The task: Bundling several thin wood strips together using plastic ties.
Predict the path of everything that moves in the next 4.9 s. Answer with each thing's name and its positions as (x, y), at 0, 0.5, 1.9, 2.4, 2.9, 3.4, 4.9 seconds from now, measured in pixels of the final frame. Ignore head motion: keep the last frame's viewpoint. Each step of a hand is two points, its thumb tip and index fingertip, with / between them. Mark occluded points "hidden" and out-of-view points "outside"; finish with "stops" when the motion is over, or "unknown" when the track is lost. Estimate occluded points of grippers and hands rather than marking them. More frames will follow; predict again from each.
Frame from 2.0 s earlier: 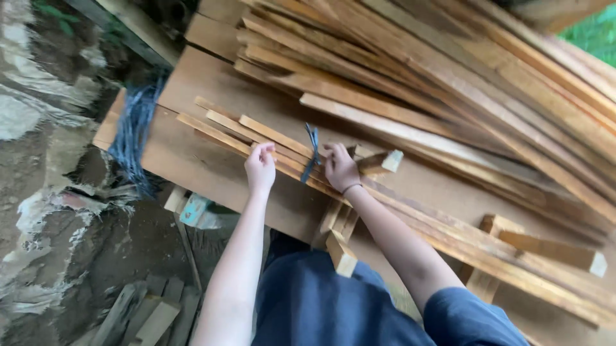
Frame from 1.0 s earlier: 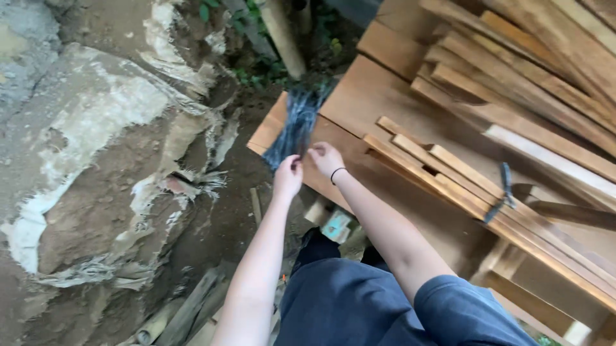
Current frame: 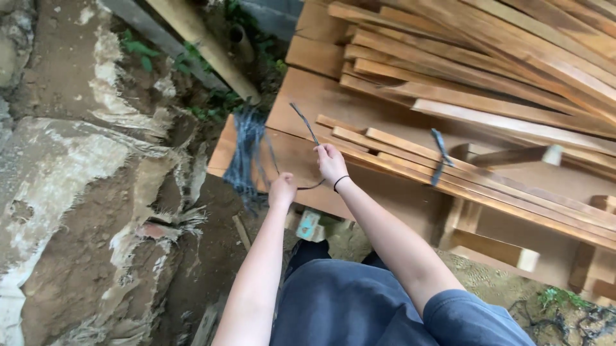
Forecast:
dark blue plastic tie: (310, 187) (449, 203) (488, 270) (543, 269) (577, 257) (607, 247) (580, 221)
left hand: (290, 181)/(292, 178) (419, 169)/(417, 164) (568, 216)/(544, 212) (606, 216)/(588, 219) (586, 228)/(578, 228) (600, 230)/(591, 232) (571, 221)/(563, 221)
right hand: (320, 146)/(315, 151) (443, 154)/(435, 157) (504, 261)/(498, 259) (506, 271)/(504, 273) (582, 248)/(572, 254) outside/(609, 230) (594, 231)/(605, 220)

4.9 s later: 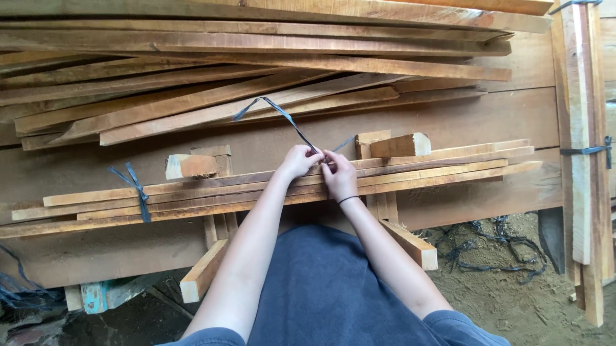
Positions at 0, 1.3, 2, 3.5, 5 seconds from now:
left hand: (322, 157)/(321, 159) (322, 157)/(321, 157) (319, 140)/(322, 148) (327, 129)/(331, 139) (323, 142)/(324, 147)
right hand: (323, 166)/(324, 152) (327, 166)/(327, 161) (326, 176)/(328, 182) (327, 178)/(327, 185) (327, 160)/(321, 164)

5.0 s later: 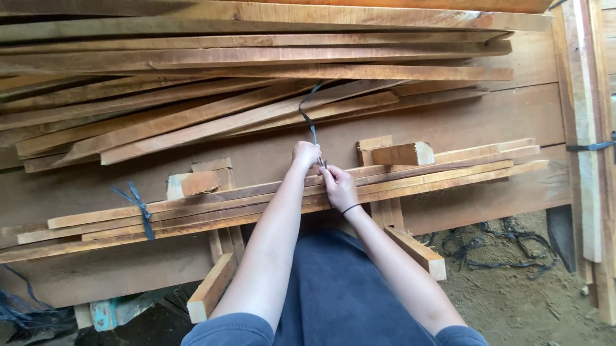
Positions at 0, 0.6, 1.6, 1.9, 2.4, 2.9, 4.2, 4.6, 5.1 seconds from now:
dark blue plastic tie: (321, 163) (325, 165) (326, 165) (327, 164) (327, 172) (328, 169) (328, 166) (327, 169) (330, 174)
left hand: (319, 150)/(321, 154) (308, 141)/(313, 148) (315, 166)/(318, 166) (324, 163)/(328, 157) (323, 164)/(323, 164) (323, 163)/(324, 162) (324, 159)/(324, 157) (321, 156)/(323, 157) (324, 151)/(318, 154)
right hand: (323, 170)/(317, 174) (322, 156)/(330, 160) (322, 157)/(323, 162) (324, 154)/(324, 160) (326, 168)/(328, 162) (329, 162)/(329, 162) (327, 166)/(328, 162) (326, 162)/(320, 155) (338, 182)/(331, 180)

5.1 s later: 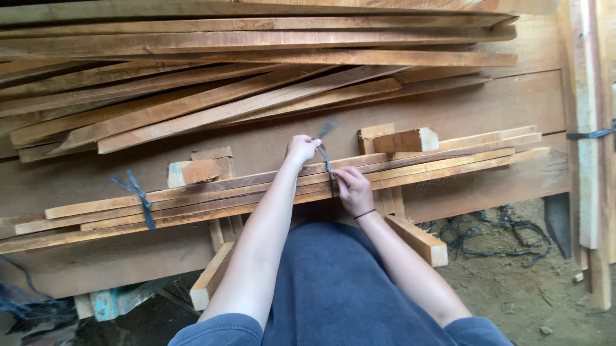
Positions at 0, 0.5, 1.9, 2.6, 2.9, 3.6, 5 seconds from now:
bundle of thin wood strips: (296, 187) (296, 187) (291, 192) (297, 210) (302, 228) (308, 237) (298, 234)
dark blue plastic tie: (328, 167) (325, 164) (329, 172) (331, 181) (337, 193) (334, 202) (335, 202)
left hand: (323, 144)/(316, 147) (320, 142)/(315, 145) (271, 156)/(260, 174) (265, 171)/(263, 177) (267, 191)/(265, 194) (272, 203)/(266, 198) (271, 208)/(271, 204)
right hand: (337, 175)/(330, 173) (324, 180)/(330, 179) (321, 143)/(342, 157) (328, 161)/(345, 169) (337, 181)/(349, 181) (334, 197)/(348, 190) (332, 189)/(341, 183)

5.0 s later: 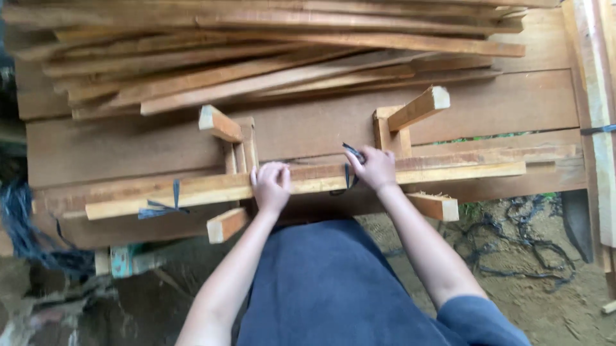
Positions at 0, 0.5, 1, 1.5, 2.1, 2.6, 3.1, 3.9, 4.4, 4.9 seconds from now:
bundle of thin wood strips: (313, 180) (313, 185) (302, 145) (316, 147) (317, 146) (319, 147) (316, 161) (319, 188) (316, 186) (320, 166)
dark blue plastic tie: (348, 173) (358, 186) hidden hidden (356, 150) (354, 149) (354, 169) (357, 180) (360, 187) (343, 151)
left hand: (287, 171)/(287, 168) (263, 167)/(275, 190) (261, 151)/(272, 154) (313, 155)/(316, 168) (295, 122)/(288, 135) (290, 126)/(287, 137) (291, 150)/(284, 150) (288, 175)/(292, 183) (285, 174)/(293, 193) (294, 169)/(298, 175)
right hand: (347, 156)/(356, 155) (311, 194)/(321, 173) (325, 166)/(327, 123) (328, 168)/(326, 129) (352, 112)/(366, 128) (350, 113)/(363, 132) (353, 143)/(367, 143) (338, 169)/(349, 169) (325, 181)/(343, 168) (337, 183)/(342, 140)

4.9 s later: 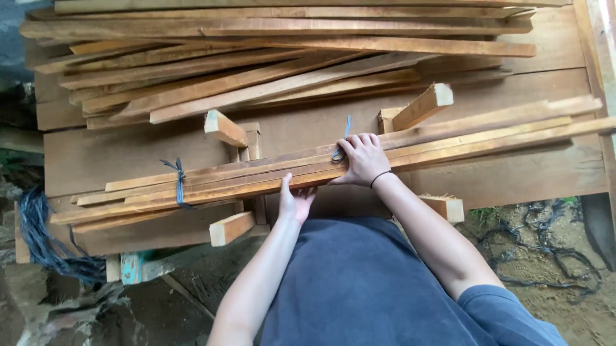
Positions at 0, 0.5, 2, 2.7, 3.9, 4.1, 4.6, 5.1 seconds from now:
bundle of thin wood strips: (318, 167) (307, 153) (316, 180) (312, 205) (313, 155) (310, 154) (316, 152) (318, 156)
dark blue plastic tie: (340, 152) (344, 142) (344, 171) (339, 195) (343, 152) (344, 152) (347, 153) (350, 155)
left hand: (292, 170)/(297, 177) (288, 156)/(293, 161) (279, 159)/(273, 171) (280, 190)/(282, 194) (278, 155)/(289, 164) (283, 148)/(290, 167) (307, 125)/(311, 139) (297, 137)/(286, 154)
right hand: (334, 184)/(339, 141) (334, 174)/(344, 128) (342, 156)/(354, 160) (333, 179)/(350, 184) (325, 170)/(339, 133) (330, 167)/(340, 134) (357, 110)/(359, 109) (343, 126)/(371, 140)

